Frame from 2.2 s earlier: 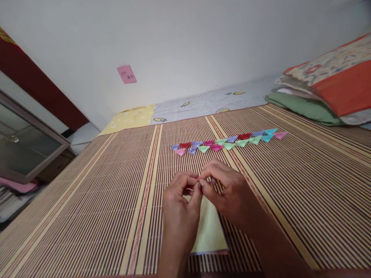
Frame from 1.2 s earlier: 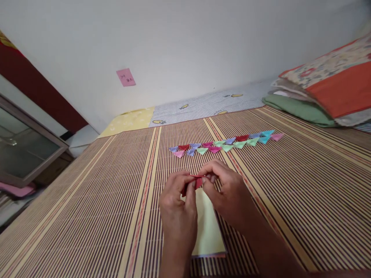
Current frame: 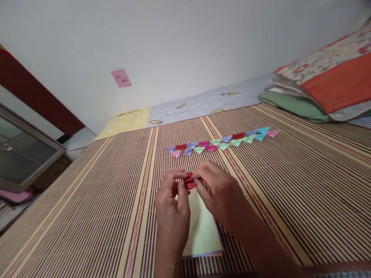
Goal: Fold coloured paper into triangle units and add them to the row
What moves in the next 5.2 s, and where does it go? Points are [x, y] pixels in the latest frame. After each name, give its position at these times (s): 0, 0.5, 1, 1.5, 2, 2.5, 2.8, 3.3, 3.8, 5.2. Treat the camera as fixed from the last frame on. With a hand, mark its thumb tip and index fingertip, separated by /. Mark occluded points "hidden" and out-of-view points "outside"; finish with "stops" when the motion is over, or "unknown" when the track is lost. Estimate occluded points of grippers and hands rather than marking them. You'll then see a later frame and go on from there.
left hand: [183, 179]/[189, 178] [184, 183]/[188, 186] [185, 184]/[189, 187] [188, 185]/[192, 188] [186, 184]/[191, 187] [187, 185]/[194, 186] [186, 184]/[194, 182] [188, 184]/[193, 185] [186, 178]/[190, 172] [191, 175]/[189, 170]
right hand: [197, 177]/[194, 184] [196, 179]/[195, 188] [195, 183]/[194, 190] [193, 183]/[194, 189] [192, 183]/[192, 191] [196, 180]/[196, 187] [195, 181]/[194, 187] [196, 180]/[194, 187] [195, 178]/[189, 182] [198, 176]/[194, 181]

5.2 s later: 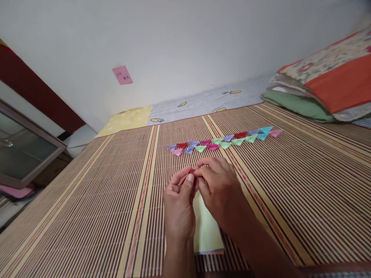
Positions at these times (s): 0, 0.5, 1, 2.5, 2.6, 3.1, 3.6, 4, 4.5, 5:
red folded paper triangle: [195, 179] [194, 180] [193, 180] [196, 182] [197, 182] [191, 178] [188, 183] [191, 185] [194, 182] [195, 182]
left hand: [193, 173]/[190, 168] [192, 173]/[188, 171] [201, 180]/[195, 170] [203, 180]/[197, 172] [201, 179]/[198, 172] [192, 178]/[199, 177] [187, 183]/[193, 178] [196, 183]/[195, 173] [190, 177]/[195, 173] [196, 182]/[196, 172]
right hand: [200, 175]/[195, 180] [199, 172]/[195, 174] [202, 178]/[200, 181] [203, 178]/[201, 186] [202, 177]/[201, 185] [198, 179]/[196, 184] [190, 184]/[191, 190] [197, 181]/[196, 188] [208, 172]/[203, 170] [207, 178]/[207, 181]

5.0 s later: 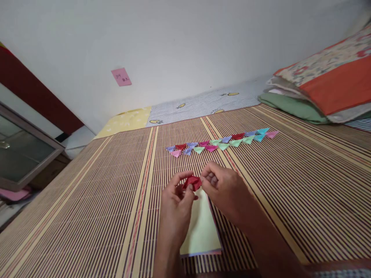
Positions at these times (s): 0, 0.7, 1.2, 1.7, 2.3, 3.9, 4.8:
red folded paper triangle: [193, 183] [196, 184] [197, 181] [206, 179] [237, 157] [267, 140] [273, 141]
left hand: [194, 183]/[195, 174] [192, 183]/[198, 184] [194, 182]/[202, 184] [198, 180]/[197, 175] [136, 179]/[135, 178] [152, 174]/[151, 173] [140, 179]/[138, 177]
right hand: [205, 179]/[205, 182] [204, 179]/[200, 184] [202, 182]/[198, 186] [214, 175]/[213, 181] [245, 154]/[244, 158] [265, 137]/[265, 132] [189, 262]/[184, 226]

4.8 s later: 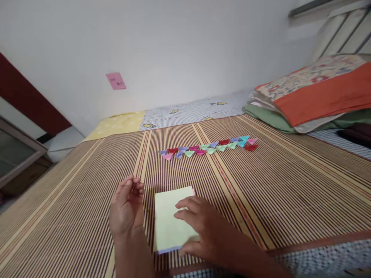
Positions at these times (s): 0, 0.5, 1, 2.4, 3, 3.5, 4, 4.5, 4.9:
pale yellow paper sheet: [175, 218] [173, 220] [172, 203] [183, 175] [166, 171] [176, 175] [179, 168] [169, 170] [166, 172]
left hand: [134, 179]/[132, 178] [131, 180]/[130, 178] [134, 180]/[134, 177] [164, 180]/[162, 167] [175, 172]/[174, 178] [173, 174]/[175, 189] [175, 174]/[176, 178] [171, 174]/[171, 180] [171, 174]/[169, 177]
right hand: [178, 253]/[174, 222] [177, 253]/[175, 228] [179, 215]/[188, 226] [195, 170]/[191, 170] [185, 180]/[181, 177] [191, 166]/[185, 167] [196, 162]/[196, 172] [202, 162]/[200, 164] [196, 177]/[179, 159]

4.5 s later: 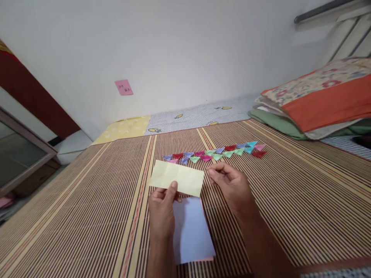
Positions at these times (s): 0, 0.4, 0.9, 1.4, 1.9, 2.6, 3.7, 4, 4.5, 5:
pale yellow paper sheet: [177, 178] [174, 181] [174, 173] [178, 174] [171, 173] [196, 185] [186, 176] [188, 178] [186, 178] [199, 188]
left hand: [178, 182]/[177, 188] [178, 182]/[176, 184] [176, 179]/[179, 177] [184, 182]/[182, 181] [175, 179]/[170, 174] [187, 180]/[196, 191] [183, 180]/[184, 183] [187, 182]/[190, 181] [187, 182]/[187, 183] [202, 190]/[202, 193]
right hand: [209, 170]/[207, 172] [204, 185]/[187, 168] [193, 185]/[193, 189] [195, 180]/[199, 189] [200, 181]/[203, 181] [206, 181]/[207, 185] [200, 181]/[201, 188] [200, 181]/[204, 188] [209, 175]/[212, 173] [202, 184]/[204, 191]

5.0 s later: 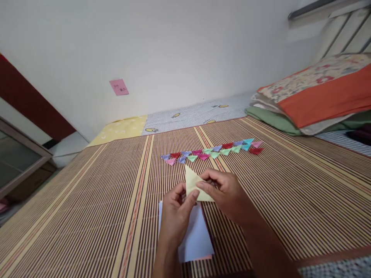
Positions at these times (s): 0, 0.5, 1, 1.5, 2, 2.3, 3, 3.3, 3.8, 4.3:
pale yellow paper sheet: [196, 187] [197, 189] [189, 189] [192, 191] [195, 188] [193, 192] [180, 187] [179, 186] [181, 187] [184, 192]
left hand: [199, 189]/[199, 192] [195, 190]/[192, 193] [185, 183]/[184, 188] [188, 184]/[189, 183] [185, 183]/[186, 193] [183, 178]/[189, 181] [179, 180]/[176, 177] [174, 179]/[174, 177] [180, 181]/[180, 179] [172, 180]/[177, 181]
right hand: [199, 183]/[201, 190] [198, 184]/[200, 191] [199, 181]/[200, 184] [193, 187]/[195, 186] [197, 190]/[197, 191] [199, 183]/[189, 184] [189, 181]/[188, 183] [188, 188]/[190, 192] [184, 194]/[184, 198] [186, 193]/[189, 197]

